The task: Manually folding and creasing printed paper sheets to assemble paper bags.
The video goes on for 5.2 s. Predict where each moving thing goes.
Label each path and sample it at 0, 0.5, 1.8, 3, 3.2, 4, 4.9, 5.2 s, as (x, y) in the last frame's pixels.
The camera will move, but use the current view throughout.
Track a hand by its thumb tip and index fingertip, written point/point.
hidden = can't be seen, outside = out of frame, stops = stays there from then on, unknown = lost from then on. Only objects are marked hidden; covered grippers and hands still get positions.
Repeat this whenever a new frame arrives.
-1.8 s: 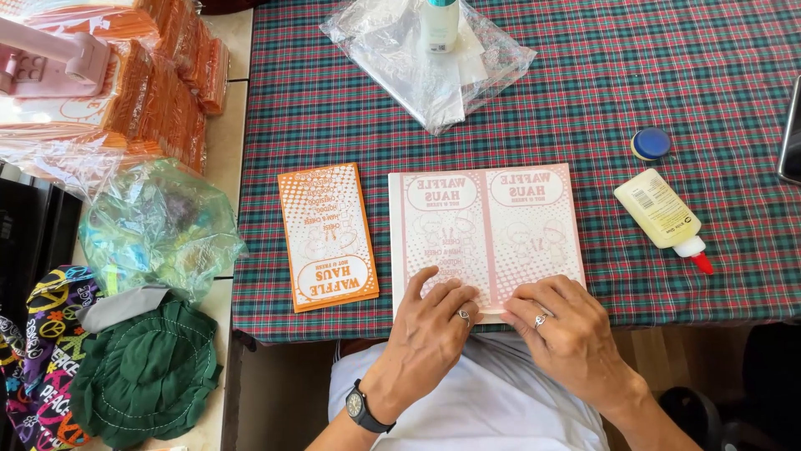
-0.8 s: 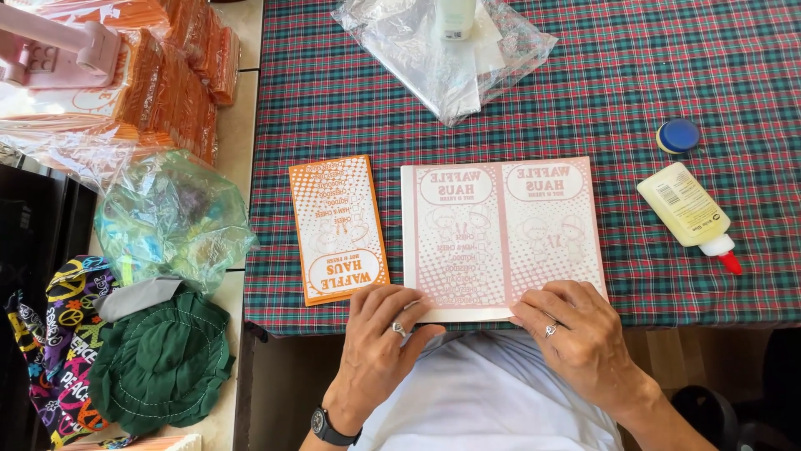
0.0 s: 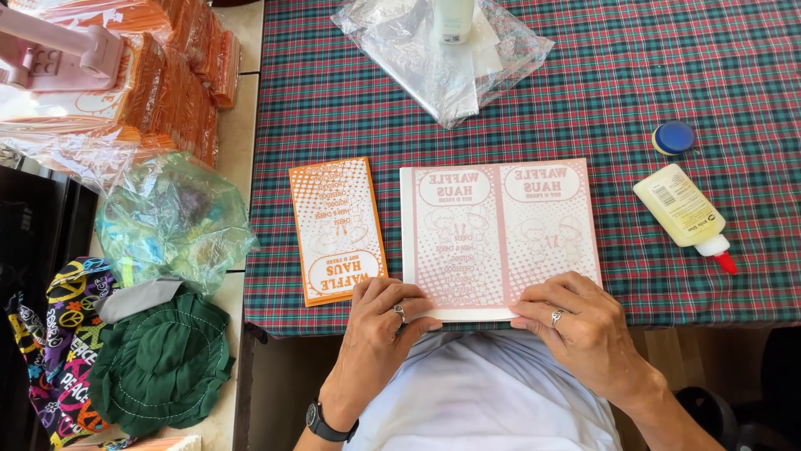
left hand: (438, 318)/(433, 312) (441, 322)/(433, 310) (424, 306)/(426, 308) (421, 297)/(414, 303) (423, 295)/(412, 306) (425, 296)/(411, 308) (442, 308)/(437, 316) (436, 334)/(452, 298)
right hand: (511, 318)/(514, 307) (511, 313)/(514, 307) (510, 307)/(510, 313) (506, 303)/(513, 299) (504, 300)/(512, 298) stops

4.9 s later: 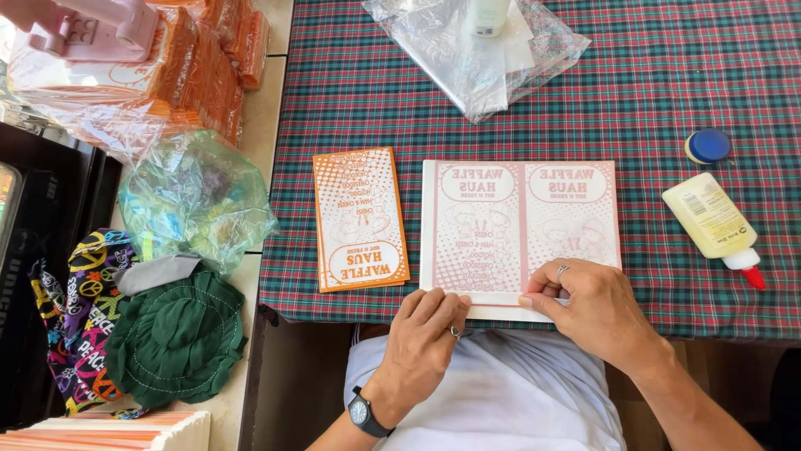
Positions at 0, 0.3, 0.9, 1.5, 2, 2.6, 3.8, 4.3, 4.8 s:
small jar with blue lid: (707, 147) (707, 147) (707, 147) (707, 147) (707, 147) (710, 144) (619, 307) (488, 312) (464, 306)
left hand: (463, 307)/(456, 315) (455, 333)/(473, 298) (507, 371)/(521, 298) (494, 371)/(527, 297) (490, 367)/(523, 298) (491, 365)/(526, 297) (495, 361)/(526, 294) (485, 341)/(476, 296) (484, 341)/(479, 295)
right hand: (524, 303)/(534, 296) (523, 300)/(536, 298) (560, 304)/(566, 301) (578, 306)/(587, 299) (605, 302)/(608, 291) (673, 152)/(707, 148) (610, 332)/(614, 306) (485, 328)/(487, 313) (468, 325)/(484, 271)

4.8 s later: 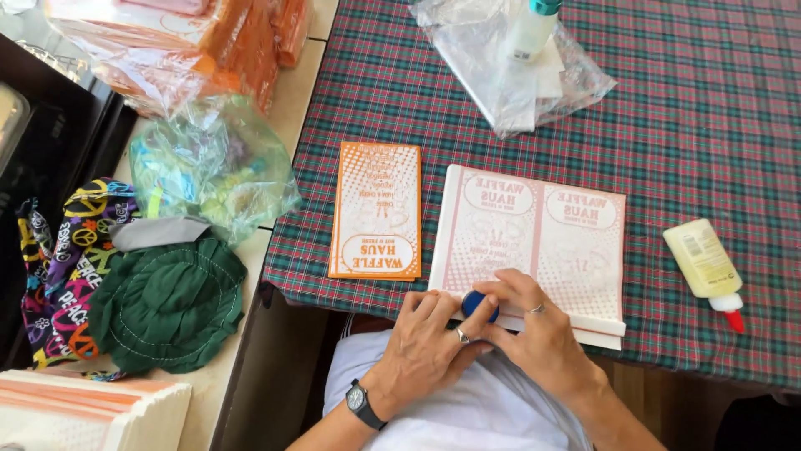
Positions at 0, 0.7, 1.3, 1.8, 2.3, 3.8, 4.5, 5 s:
pale pink printed paper sheet: (532, 249) (534, 248) (536, 249) (540, 250) (539, 252) (531, 235) (536, 237) (520, 228)
small jar with blue lid: (479, 307) (458, 304) (457, 301) (440, 286) (390, 253) stops
left hand: (492, 344)/(494, 298) (472, 319)/(462, 300) (472, 317)/(461, 300) (449, 301)/(448, 279) (440, 299)/(448, 302) (501, 299)/(518, 289) (514, 305)/(506, 342) (507, 308)/(509, 345)
right hand: (474, 329)/(499, 277) (516, 327)/(506, 316) (516, 330)/(507, 317) (518, 329)/(510, 315) (518, 330)/(509, 318) (600, 292)/(593, 294) (608, 304)/(596, 297) (597, 306)/(591, 303)

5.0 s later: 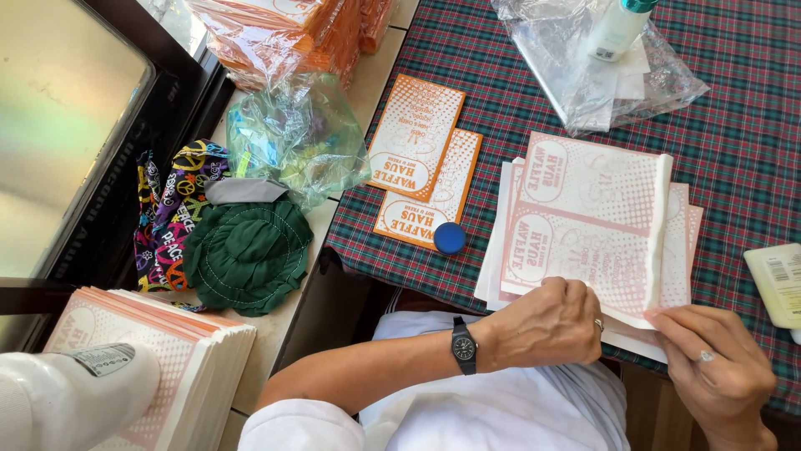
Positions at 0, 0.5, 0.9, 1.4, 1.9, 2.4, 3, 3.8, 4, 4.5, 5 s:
left hand: (562, 304)/(559, 340) (582, 315)/(561, 327) (563, 306)/(547, 335) (555, 318)/(565, 325) (593, 329)/(589, 349) (599, 330)/(590, 353) (611, 317)/(609, 320) (619, 314)/(594, 310) (620, 313)/(593, 311) (622, 313)/(593, 312) (620, 313)/(611, 299)
right hand: (660, 317)/(654, 313) (653, 327)/(649, 321) (644, 336)/(654, 323) (638, 344)/(645, 338) (639, 345)/(644, 333) (645, 346)/(651, 331) (641, 332)/(644, 329) (651, 331)/(655, 333) (652, 330)/(655, 334) (649, 332)/(651, 336) (645, 336)/(654, 339)

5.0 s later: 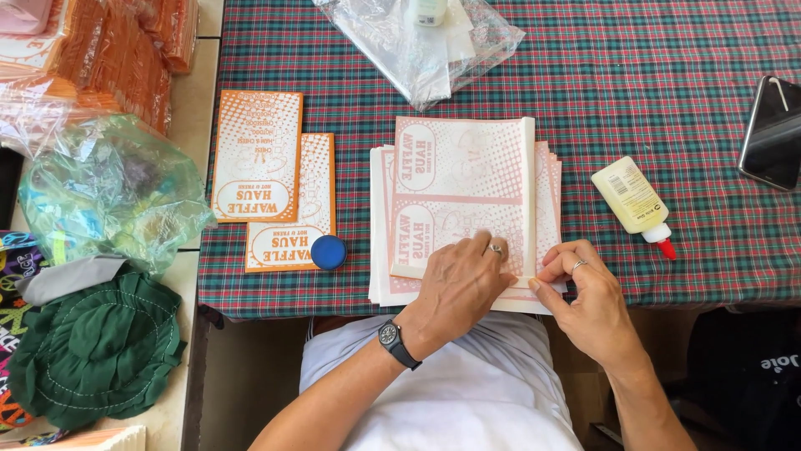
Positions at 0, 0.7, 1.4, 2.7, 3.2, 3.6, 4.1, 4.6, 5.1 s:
small jar with blue lid: (328, 252) (328, 252) (328, 252) (328, 252) (328, 252) (334, 255) (451, 283) (449, 288) (478, 293)
left hand: (507, 273)/(497, 262) (493, 268)/(506, 265) (466, 281)/(451, 263) (403, 269)/(374, 290) (381, 277)/(418, 280) (352, 257)/(359, 237) (462, 295)/(462, 273) (471, 305)/(465, 282) (501, 308)/(493, 284)
right hand: (536, 284)/(543, 285) (537, 305)/(523, 297) (496, 324)/(497, 287) (487, 315)/(484, 286) (488, 320)/(487, 287) (491, 319)/(477, 292) (497, 315)/(478, 292) (502, 313)/(479, 293) (545, 312)/(527, 274)

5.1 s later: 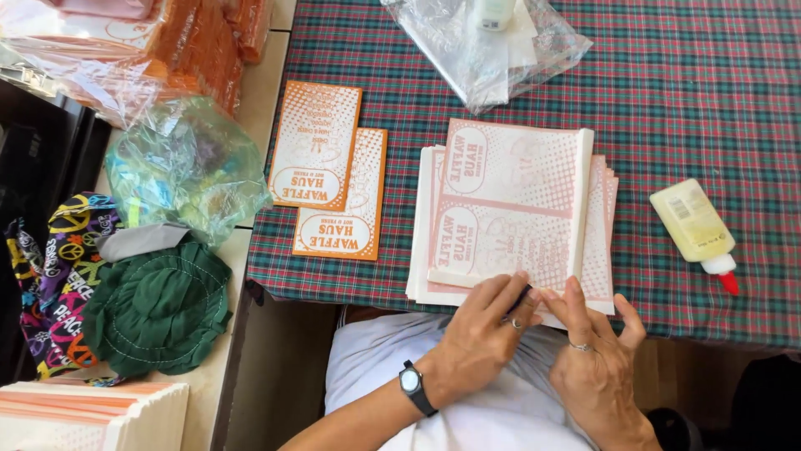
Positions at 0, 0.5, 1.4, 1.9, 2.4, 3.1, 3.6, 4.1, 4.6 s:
pale pink printed paper sheet: (509, 205) (509, 206) (510, 203) (509, 204) (515, 208) (512, 209) (496, 216) (488, 222) (496, 261)
small jar with blue lid: (517, 298) (524, 301) (373, 250) (402, 261) (521, 295) (566, 308) (563, 270) (642, 155) (637, 189)
left hand: (541, 315)/(534, 290) (544, 318)/(543, 294) (399, 256)/(396, 239) (417, 262)/(424, 245) (513, 321)/(499, 285) (502, 313)/(488, 288) (536, 322)/(537, 305) (510, 317)/(524, 316) (506, 353)/(536, 350)
right hand: (585, 327)/(572, 285) (591, 330)/(570, 283) (594, 333)/(563, 292) (590, 326)/(560, 291) (521, 322)/(531, 291) (548, 315)/(559, 305) (536, 279)/(556, 264) (609, 150)/(638, 152) (580, 235)/(570, 244)

